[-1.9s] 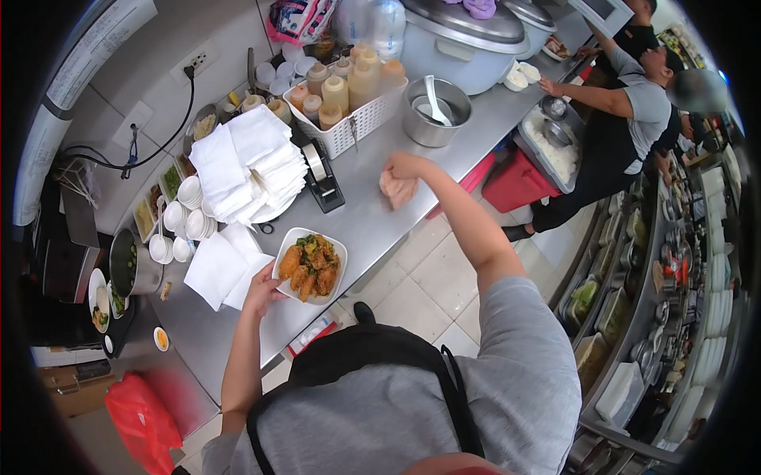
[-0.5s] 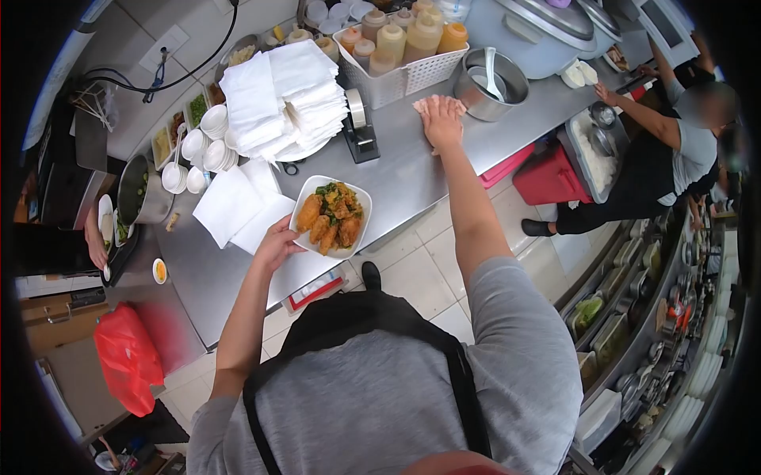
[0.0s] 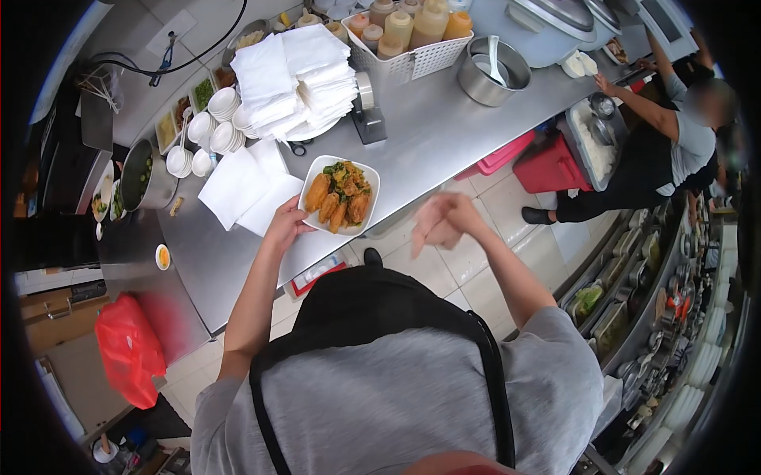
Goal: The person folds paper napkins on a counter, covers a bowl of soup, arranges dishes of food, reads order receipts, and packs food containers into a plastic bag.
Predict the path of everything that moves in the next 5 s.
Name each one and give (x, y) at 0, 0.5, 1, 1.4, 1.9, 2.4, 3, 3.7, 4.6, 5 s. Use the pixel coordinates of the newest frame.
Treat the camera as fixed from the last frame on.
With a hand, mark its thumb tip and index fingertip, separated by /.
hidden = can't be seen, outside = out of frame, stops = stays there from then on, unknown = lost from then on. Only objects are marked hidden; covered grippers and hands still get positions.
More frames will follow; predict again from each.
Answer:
square white bowl of fried chicken: (339, 196) (304, 222) (249, 253) (224, 271) (209, 273) (207, 272) (208, 271) (134, 255) (121, 258) (121, 258)
pink wiping cloth: (433, 228) (396, 167) (411, 182) (424, 152) stops
wooden clothespin: (176, 205) (176, 205) (176, 205) (179, 205) (183, 205) (187, 204) (207, 242) (120, 235) (115, 236) (113, 236)
left hand: (307, 211)/(312, 192) (276, 247)/(278, 224) (234, 286)/(230, 268) (212, 301)/(209, 283) (199, 302)/(196, 283) (197, 300)/(195, 281) (198, 298)/(196, 280) (139, 273)/(139, 266) (97, 232)/(89, 228) (100, 105)/(107, 103)
right hand: (443, 198)/(437, 191) (387, 168)/(381, 143) (381, 163)/(382, 171) (205, 215)/(197, 215) (180, 212)/(177, 213) (188, 209)/(182, 206) (200, 233)/(195, 228) (257, 222)/(258, 205) (295, 80)/(286, 73) unknown

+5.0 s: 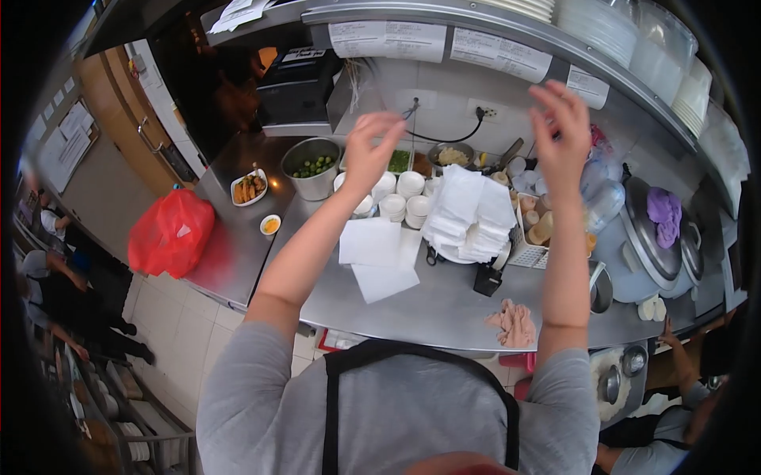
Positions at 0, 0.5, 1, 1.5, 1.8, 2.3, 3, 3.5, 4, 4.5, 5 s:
printed order receipt: (358, 39) (358, 39) (358, 39) (358, 39) (357, 48) (357, 50) (353, 46) outside hidden hidden hidden
left hand: (399, 124)/(399, 126) (394, 110)/(393, 108) (388, 115)/(389, 121) (328, 55)/(314, 54) (326, 72)/(312, 71) (328, 81)/(313, 82) (334, 52)/(321, 50) outside outside (314, 33)/(311, 30) (381, 46)/(384, 42)
right hand: (539, 108)/(535, 90) (517, 8)/outside (509, 6)/(512, 2) (509, 7)/(509, 2) (508, 7)/(508, 1) (509, 8)/(510, 3) (508, 7)/(509, 2) (511, 8)/(510, 3) (511, 8)/(509, 4) (515, 10)/(516, 4) (516, 12)/(518, 11)

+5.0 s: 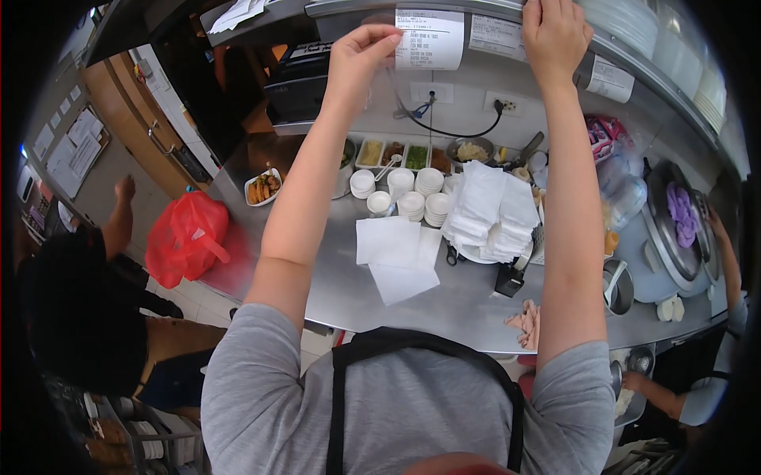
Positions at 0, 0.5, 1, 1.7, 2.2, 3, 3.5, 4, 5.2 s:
printed order receipt: (429, 40) (390, 45) (353, 48) (357, 52) (353, 55) (357, 53) (358, 61) hidden hidden
left hand: (394, 36)/(397, 31) (368, 37)/(369, 15) (331, 39)/(331, 19) (333, 71)/(332, 63) (315, 67)/(330, 64) (315, 71)/(332, 65) (320, 73)/(334, 64) (277, 74)/(279, 64) (344, 294)/(345, 293)

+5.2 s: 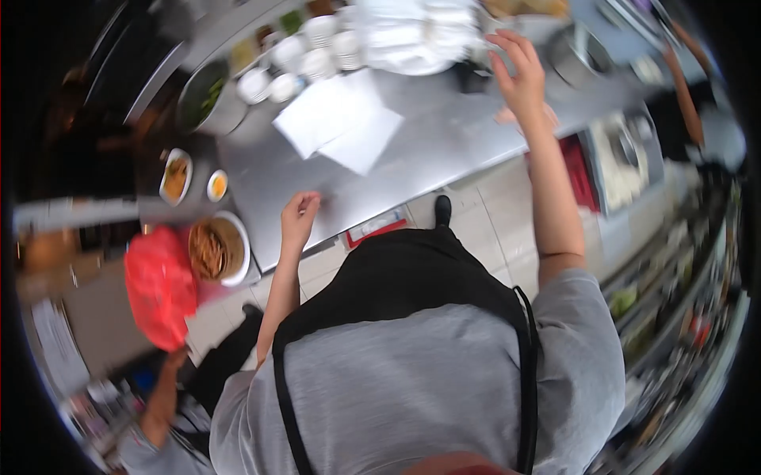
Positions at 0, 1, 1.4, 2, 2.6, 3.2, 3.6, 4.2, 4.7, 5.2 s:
square white bowl of fried chicken: (176, 177) (176, 177) (176, 177) (176, 177) (176, 177) (176, 177) (173, 173) (160, 168) stops
wooden clothespin: (166, 155) (166, 155) (166, 155) (166, 155) (166, 155) (166, 155) (160, 158) (149, 153) stops
wooden clothespin: hidden hidden hidden hidden (207, 230) (181, 237) stops
small cup of orange sauce: (218, 185) (218, 185) (218, 185) (218, 185) (218, 185) (218, 185) (218, 185) (218, 185) (214, 173) (204, 144)
left hand: (315, 197)/(316, 194) (412, 223)/(407, 218) (411, 233)/(406, 227) (350, 261)/(350, 258) (226, 295)/(227, 292) (221, 281)/(220, 277) (218, 290)/(217, 286) stops
right hand: (493, 51)/(494, 36) (478, 157)/(470, 152) (470, 157)/(463, 150) (439, 209)/(437, 211) (228, 195)/(234, 193) (199, 189)/(197, 184) (183, 174)/(183, 168) (202, 195)/(191, 187) (219, 174)/(204, 179) (193, 145)/(189, 147)

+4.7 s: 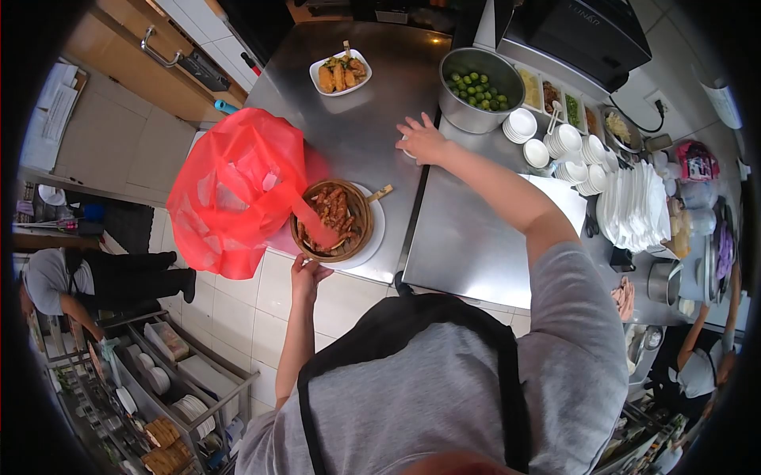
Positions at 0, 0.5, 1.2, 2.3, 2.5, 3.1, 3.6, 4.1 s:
wooden clothespin: (380, 192) (380, 192) (395, 110) hidden hidden (391, 106) stops
printed order receipt: hidden hidden (700, 69) (670, 40) (660, 26) (616, 211) (614, 233) (602, 246)
small cup of orange sauce: (413, 147) (419, 109) (420, 101) stops
bamboo steamer of food on a white plate: (334, 221) (335, 218) (361, 142) stops
left hand: (316, 256)/(315, 250) (318, 252)/(317, 247) (355, 177)/(357, 170) unknown
right hand: (422, 157)/(399, 142) (414, 100)/(404, 95) (500, 235)/(501, 211) (600, 290)/(605, 272) (599, 288)/(601, 271) (637, 263)/(631, 260) (635, 280)/(632, 278) (648, 280)/(647, 274)

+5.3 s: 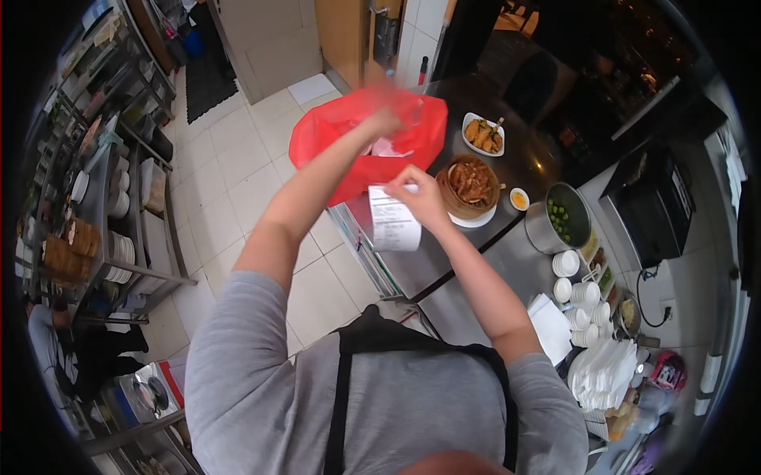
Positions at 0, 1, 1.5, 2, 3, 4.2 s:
printed order receipt: (394, 218) (401, 155) (402, 146) (404, 141) hidden hidden
red plastic bag with containers: (369, 142) (379, 143) (384, 133) (389, 134) (371, 145) (371, 145)
round white bowl of soup: (577, 447) (577, 447) (577, 447) (577, 447) (577, 447) (545, 431)
left hand: (410, 126)/(401, 117) (391, 115)/(395, 112) (392, 57)/(380, 59) (416, 56)/(416, 60) (362, 94)/(360, 87) (553, 425)/(552, 421)
right hand: (389, 185)/(398, 184) (409, 112)/(413, 111) (409, 111)/(417, 107) (407, 114)/(416, 104) (497, 258)/(487, 244) (557, 447)/(556, 445)

